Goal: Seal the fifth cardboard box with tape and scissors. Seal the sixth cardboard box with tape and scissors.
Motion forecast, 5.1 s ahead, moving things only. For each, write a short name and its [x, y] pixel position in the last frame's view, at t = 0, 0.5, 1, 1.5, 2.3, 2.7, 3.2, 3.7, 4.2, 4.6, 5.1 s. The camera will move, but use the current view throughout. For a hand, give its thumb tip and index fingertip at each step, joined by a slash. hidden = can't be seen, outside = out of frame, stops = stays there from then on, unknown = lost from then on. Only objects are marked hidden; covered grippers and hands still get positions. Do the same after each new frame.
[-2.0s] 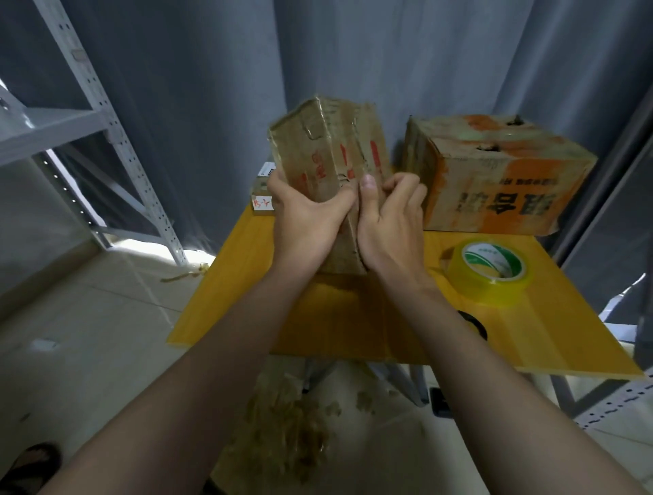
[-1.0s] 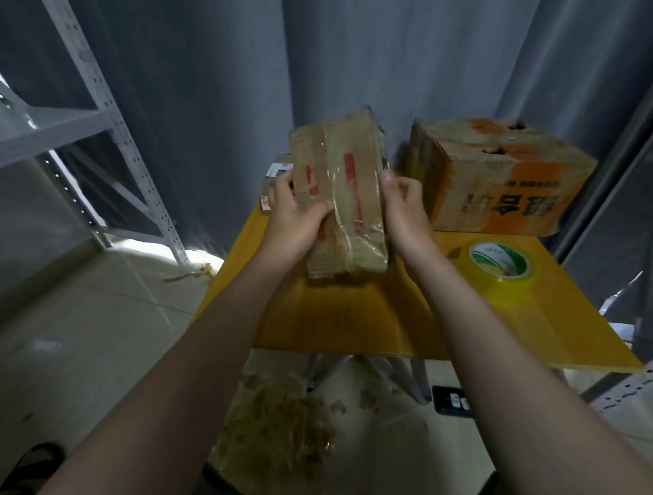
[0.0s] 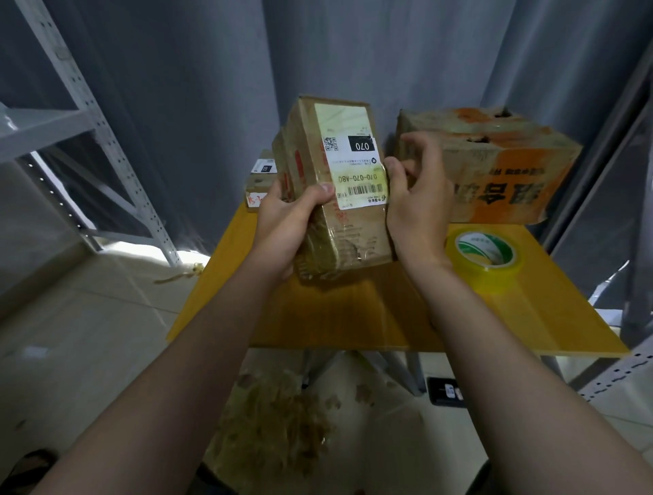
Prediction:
small cardboard box with shipping label: [335, 189] [336, 174] [324, 168] [342, 174] [329, 199] [320, 221] [308, 278] [314, 261] [333, 248] [332, 250] [303, 271]
roll of yellowish packing tape: [483, 259] [483, 259] [483, 259] [483, 259] [483, 259] [483, 259] [483, 259] [483, 259] [474, 248] [466, 239] [333, 213]
left hand: [330, 193]/[314, 180] [313, 180]/[295, 158] [352, 184]/[293, 167] [333, 198]/[324, 187] [301, 180]/[319, 193] [327, 196]/[276, 162] [282, 228]/[279, 207] [292, 225]/[272, 213] [324, 224]/[321, 217] [327, 222]/[318, 203] [370, 196]/[357, 204]
right hand: [393, 159]/[402, 142] [381, 145]/[354, 170] [358, 166]/[381, 160] [410, 156]/[411, 146] [359, 160]/[371, 178] [336, 183]/[349, 208] [259, 258]/[293, 223] [317, 253]/[293, 228] [447, 254]/[449, 239] [455, 226]/[444, 208] [331, 142]/[336, 145]

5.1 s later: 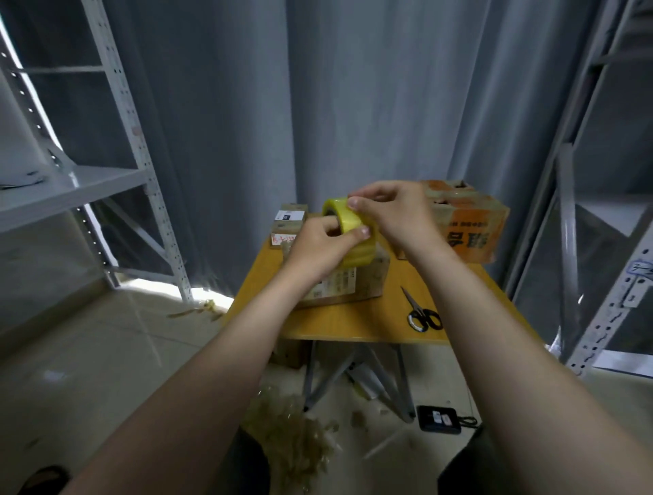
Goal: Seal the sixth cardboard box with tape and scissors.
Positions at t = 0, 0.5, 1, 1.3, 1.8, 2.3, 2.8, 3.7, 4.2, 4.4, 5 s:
roll of yellowish packing tape: [349, 232] [346, 274] [349, 299] [352, 311] [355, 307] [350, 306] [329, 330] [318, 353] [324, 363] [328, 368] [326, 372]
left hand: [367, 227]/[359, 233] [362, 251]/[363, 277] [357, 271]/[364, 305] [359, 276]/[356, 312] [361, 264]/[352, 297] [358, 273]/[351, 295] [344, 290]/[335, 315] [333, 308]/[326, 325] [329, 318]/[330, 322] stops
right hand: [346, 199]/[350, 201] [346, 232]/[348, 223] [348, 221]/[350, 219] [348, 213]/[351, 211] [332, 227]/[339, 228] [331, 237]/[340, 239] [329, 250]/[335, 252] [308, 261]/[325, 247] [355, 234]/[352, 231] [416, 278]/[419, 283] [413, 303]/[432, 312]

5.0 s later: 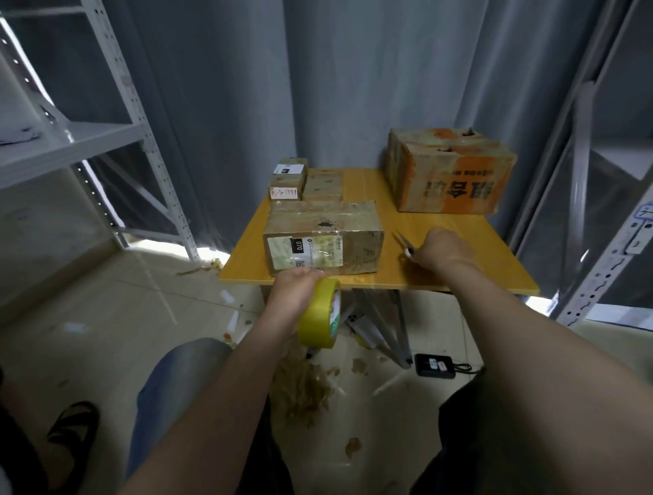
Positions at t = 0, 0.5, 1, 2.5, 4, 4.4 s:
roll of yellowish packing tape: [320, 312] [320, 312] [320, 312] [345, 333] [326, 343] [321, 326]
black-handled scissors: [410, 250] [387, 266] [360, 267] [421, 219] [415, 265] [415, 265]
left hand: [325, 269]/[328, 272] [327, 269]/[326, 272] [327, 272]/[327, 276] [365, 288]/[360, 298] [349, 301]/[348, 311] [337, 287]/[338, 290]
right hand: [410, 251]/[428, 259] [383, 287]/[392, 280] [356, 285]/[373, 281] [402, 222]/[423, 231] [306, 268]/[294, 218] [295, 215]/[303, 193]

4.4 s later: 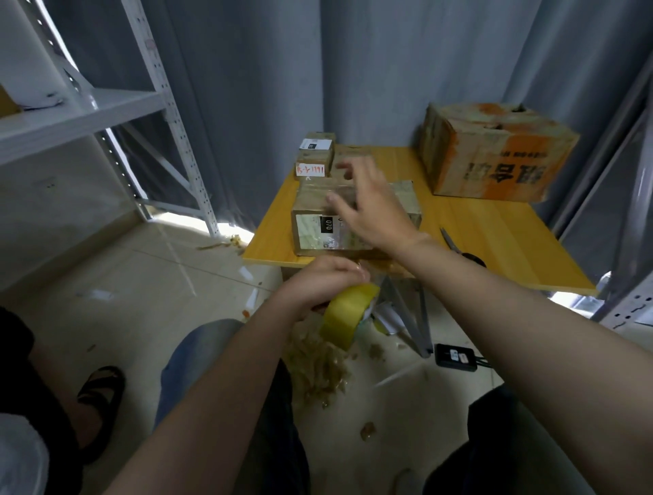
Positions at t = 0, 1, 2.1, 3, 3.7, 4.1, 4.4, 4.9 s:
roll of yellowish packing tape: [350, 314] [350, 271] [361, 281] [364, 277] [370, 281] [376, 284] [368, 284] [376, 269]
left hand: [369, 274]/[370, 277] [368, 217]/[361, 220] [366, 242]/[368, 250] [370, 230]/[370, 249] [369, 244]/[369, 255] [370, 248]/[366, 255] [353, 224]/[332, 213] [342, 226]/[334, 185]
right hand: [328, 194]/[337, 170] [359, 151]/[371, 167] [370, 139]/[374, 154] [362, 174]/[375, 168] [371, 124]/[371, 158] [358, 241]/[379, 262] [370, 243]/[365, 266] [381, 227]/[369, 256]

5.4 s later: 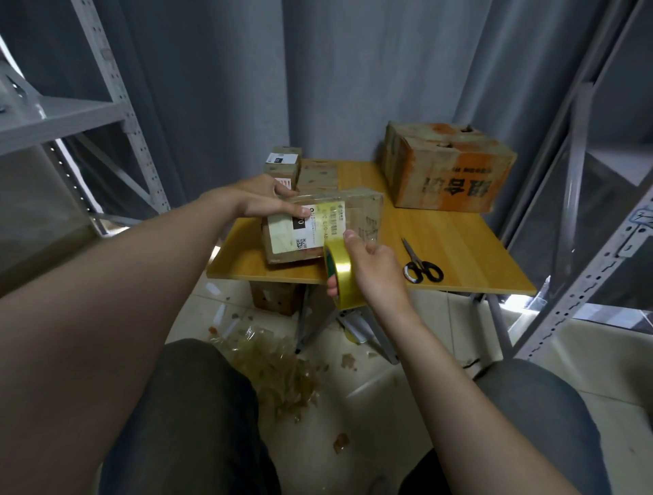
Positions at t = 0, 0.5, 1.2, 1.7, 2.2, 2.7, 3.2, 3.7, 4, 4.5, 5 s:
small cardboard box with shipping label: [323, 227] [322, 216] [314, 209] [311, 209] [305, 217] [303, 218] [304, 216] [303, 214] [306, 217] stops
roll of yellowish packing tape: [344, 274] [346, 297] [336, 267] [326, 246] [326, 244] [327, 221] [323, 203] [322, 205] [322, 224] [324, 245] [323, 253]
left hand: [310, 210]/[303, 203] [317, 202]/[300, 207] [303, 181]/[281, 203] [311, 203]/[298, 180] [297, 211]/[292, 193] [293, 185]/[286, 199] [306, 238]/[299, 179] [299, 226]/[288, 186] [297, 224]/[288, 179] stops
right hand: [347, 231]/[337, 255] [349, 257]/[339, 286] [332, 227]/[324, 255] [320, 204]/[315, 226] [330, 231]/[321, 238] [328, 181]/[319, 203] [329, 156]/[324, 188] [316, 170]/[311, 197] [319, 190]/[313, 216] [327, 203]/[320, 231] [324, 216]/[319, 241]

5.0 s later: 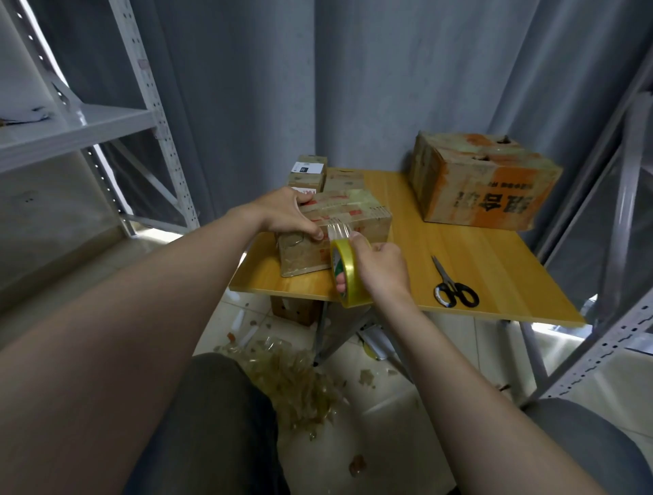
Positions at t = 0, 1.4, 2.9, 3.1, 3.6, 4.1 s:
roll of yellowish packing tape: [350, 272] [342, 184] [368, 276] [367, 276] [367, 220] [341, 185]
left hand: [324, 234]/[312, 194] [334, 240]/[317, 216] [340, 236]/[323, 205] [338, 235]/[322, 206] [336, 210]/[310, 216] [329, 242]/[324, 218]
right hand: [353, 233]/[346, 258] [346, 159]/[342, 191] [367, 231]/[363, 267] [365, 231]/[361, 270] [380, 197]/[367, 217] [337, 143]/[337, 189]

